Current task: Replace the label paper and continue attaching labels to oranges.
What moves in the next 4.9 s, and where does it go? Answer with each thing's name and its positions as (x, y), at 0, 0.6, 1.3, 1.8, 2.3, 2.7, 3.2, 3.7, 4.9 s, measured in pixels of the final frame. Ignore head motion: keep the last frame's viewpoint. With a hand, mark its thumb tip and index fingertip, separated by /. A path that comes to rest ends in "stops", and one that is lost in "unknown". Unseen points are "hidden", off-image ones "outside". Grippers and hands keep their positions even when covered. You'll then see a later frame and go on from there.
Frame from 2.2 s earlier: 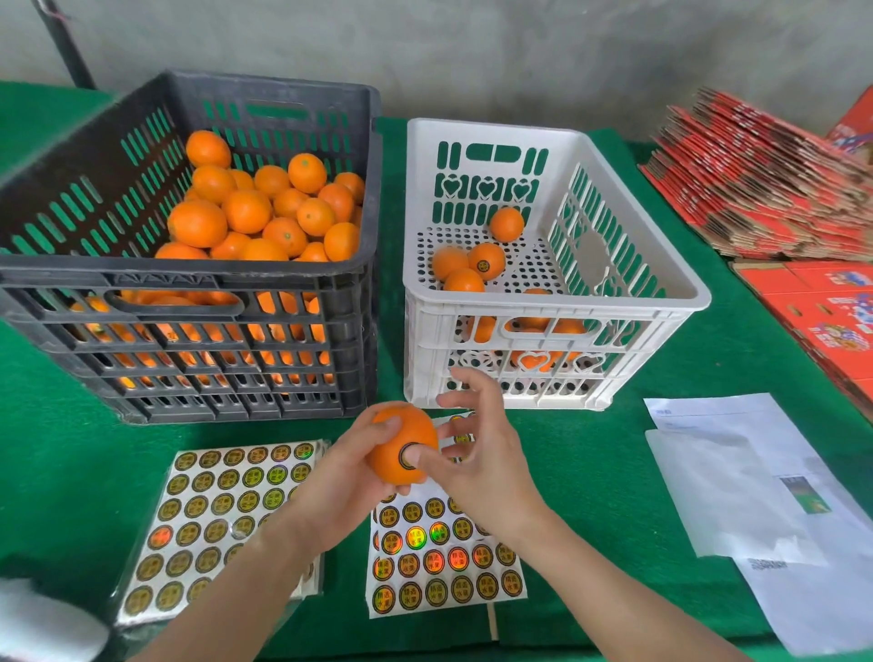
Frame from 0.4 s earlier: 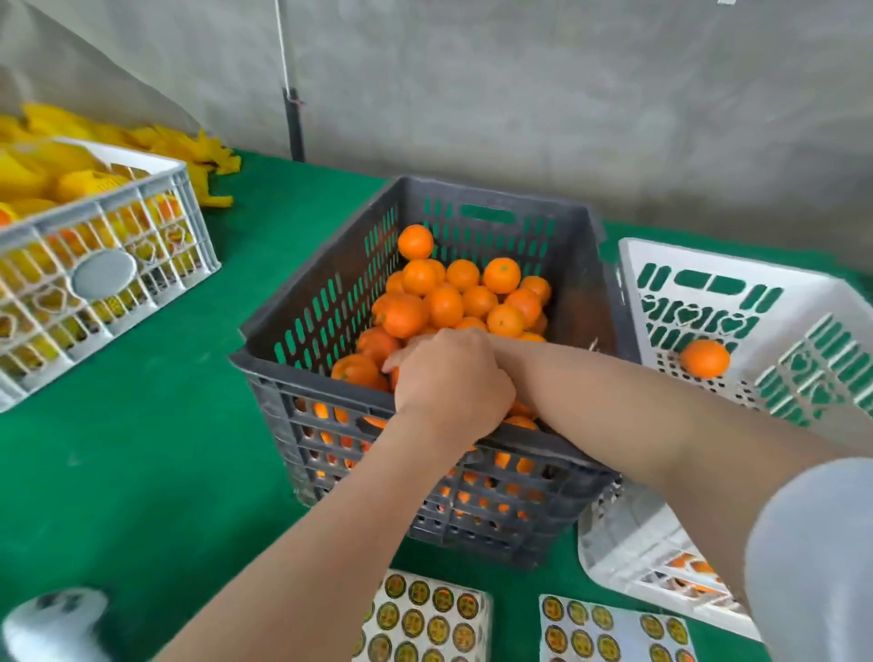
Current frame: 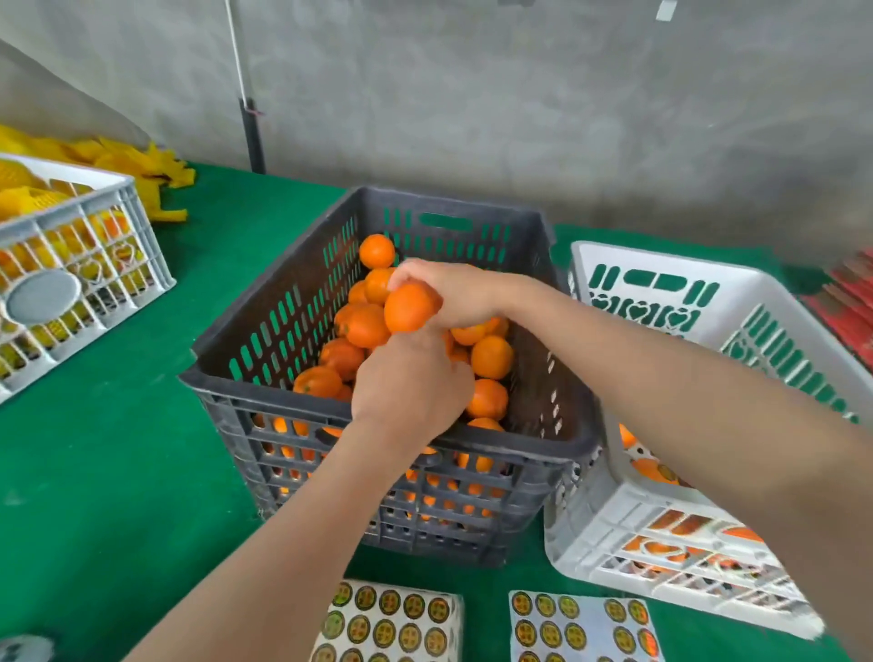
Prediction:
orange: (412, 307) (710, 567) (536, 625) outside outside outside (554, 655) outside (758, 626)
partly used sticker sheet: (584, 633) (584, 633) outside (598, 661) outside outside outside (542, 640) (542, 640)
left hand: (444, 358)/(429, 381) (778, 614)/(718, 500) (577, 645)/(516, 614) outside/(596, 655) outside outside/(578, 656) outside/(580, 656) outside/(562, 661) (831, 619)/(796, 609)
right hand: (425, 326)/(395, 278) (845, 657)/(676, 526) (637, 629)/outside (672, 627)/(663, 614) outside outside outside outside outside/(793, 572)

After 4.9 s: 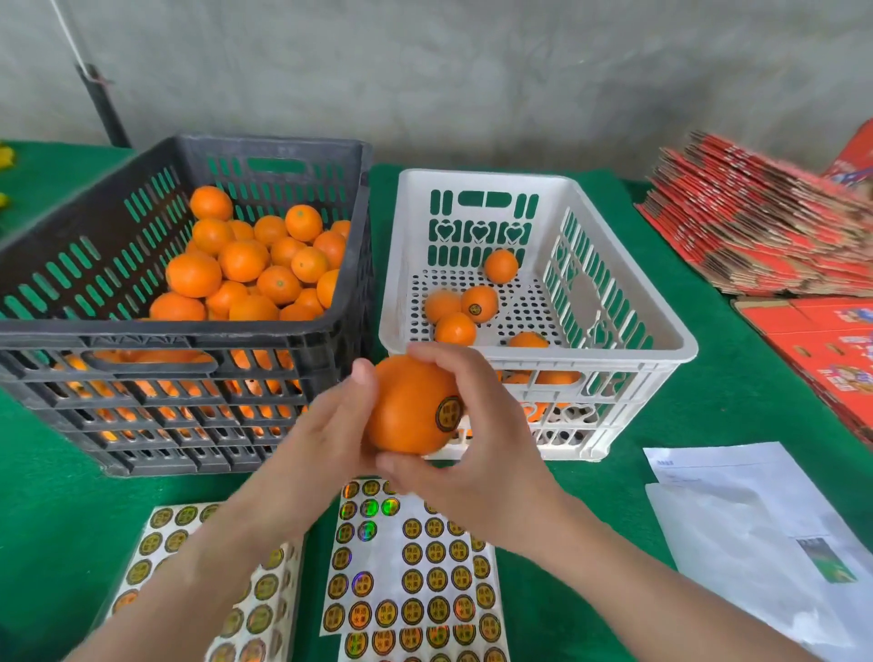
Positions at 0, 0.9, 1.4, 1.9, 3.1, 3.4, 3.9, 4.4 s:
orange: (413, 404) (496, 324) stops
orange: (194, 273) (194, 273) (190, 256) (185, 240) (367, 500) (407, 484) (418, 465) (429, 468)
partly used sticker sheet: (406, 557) (406, 557) (406, 557) (406, 557) (401, 546) (394, 555) (429, 571) (375, 585)
left hand: (376, 356)/(434, 384) (321, 301)/(292, 317) (276, 286)/(277, 286) (239, 278)/(210, 294) (401, 515)/(362, 499) (433, 500)/(414, 446) (441, 460)/(453, 450) (454, 463)/(459, 447)
right hand: (375, 459)/(400, 348) (448, 245)/(453, 213) (196, 271)/(193, 255) (169, 254)/(156, 214) (447, 475)/(470, 491) (436, 477)/(448, 477) (453, 492)/(448, 476) (452, 505)/(450, 499)

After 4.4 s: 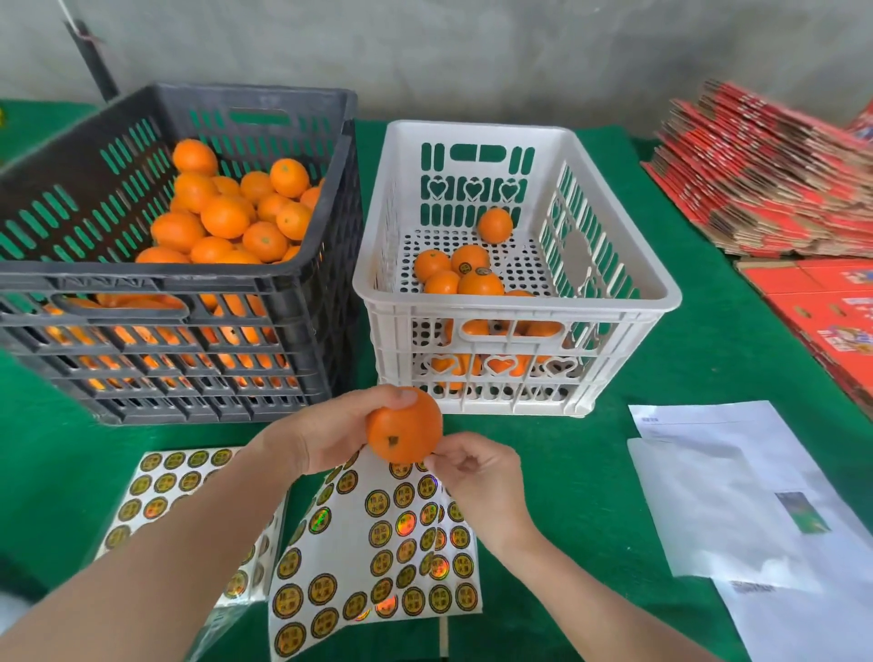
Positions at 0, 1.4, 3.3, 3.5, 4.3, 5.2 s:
orange: (404, 426) (407, 445) (495, 242) stops
orange: hidden hidden hidden (170, 164) (386, 366) (331, 440)
partly used sticker sheet: (357, 539) (396, 509) (396, 509) (396, 509) (396, 509) (398, 522)
right hand: (424, 461)/(420, 454) (419, 446)/(432, 416) unknown

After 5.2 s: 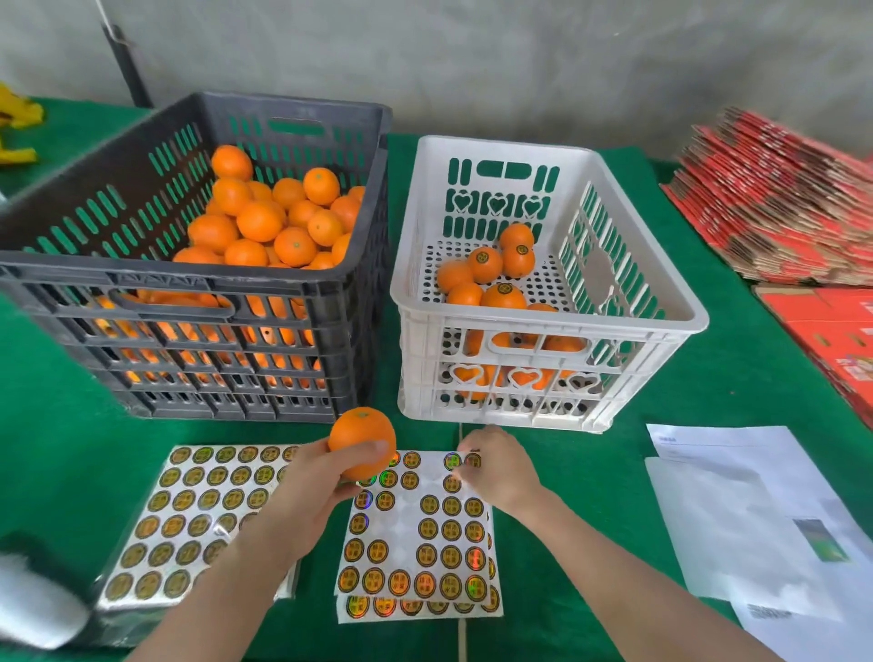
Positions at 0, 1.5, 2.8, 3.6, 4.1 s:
orange: (362, 441) (386, 407) (403, 402) (445, 256) (541, 284)
partly used sticker sheet: (413, 527) (387, 508) (416, 530) stops
left hand: (396, 458)/(373, 439) (375, 412)/(416, 400) (406, 370)/(440, 382) (386, 209)/(395, 272) (302, 231)/(284, 244)
right hand: (452, 464)/(454, 456) (424, 430)/(423, 426) (419, 399)/(421, 406) (406, 301)/(440, 204) (537, 277)/(527, 249)

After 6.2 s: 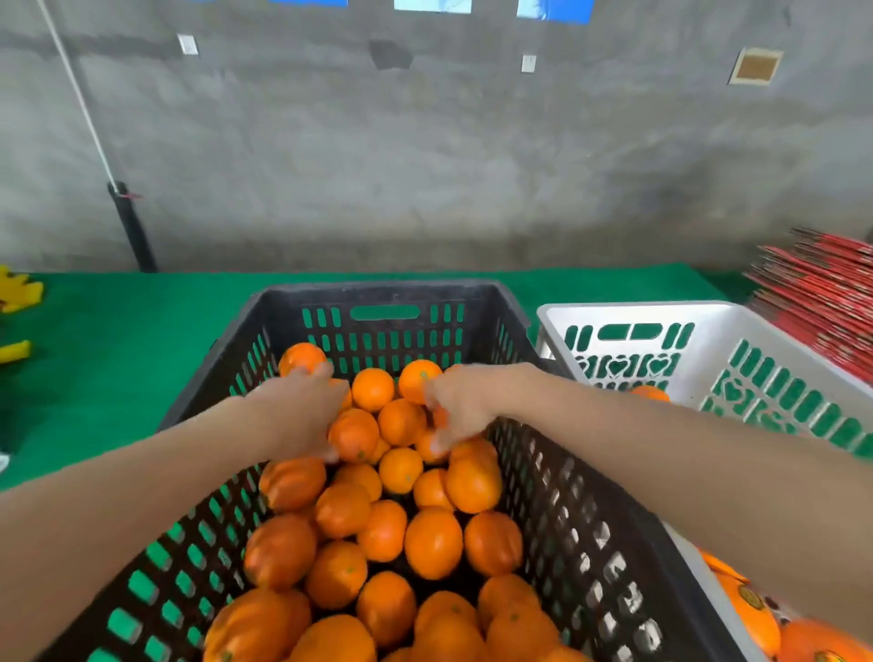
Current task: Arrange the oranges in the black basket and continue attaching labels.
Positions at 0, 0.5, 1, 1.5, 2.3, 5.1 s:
orange: hidden hidden (413, 423) (475, 486) hidden hidden
orange: (353, 434) (358, 427) (347, 448) (347, 453) hidden hidden
left hand: (341, 449)/(344, 389) (372, 459)/(357, 397) (367, 461)/(346, 408) (376, 469)/(317, 442) (302, 382)/(309, 338) outside/(571, 587)
right hand: (439, 444)/(436, 404) (398, 439)/(391, 392) (436, 429)/(402, 393) (491, 531)/(448, 490) (388, 426)/(397, 383) (532, 497)/(506, 506)

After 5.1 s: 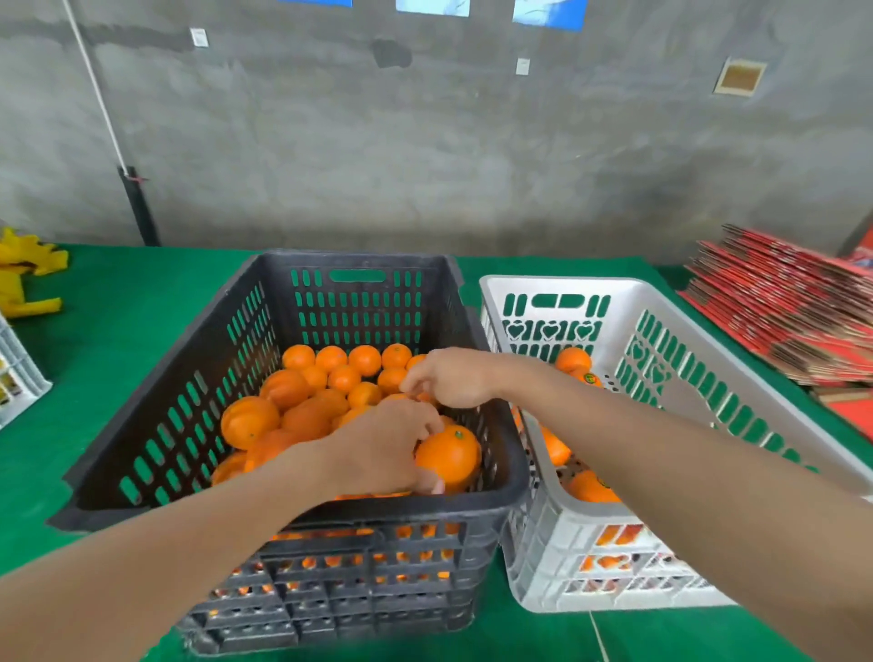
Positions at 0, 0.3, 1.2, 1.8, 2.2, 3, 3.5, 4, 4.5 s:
orange: (447, 456) (456, 451) outside outside outside outside outside outside outside
left hand: (447, 463)/(446, 429) (454, 456)/(445, 412) outside/(561, 622) outside/(508, 636) outside/(562, 625) outside/(547, 626) outside/(570, 635) outside/(540, 623) outside/(538, 652)
right hand: (435, 386)/(422, 398) (496, 359)/(460, 365) outside (594, 648)/(586, 657) (615, 648)/(604, 634) outside outside/(590, 660) outside outside

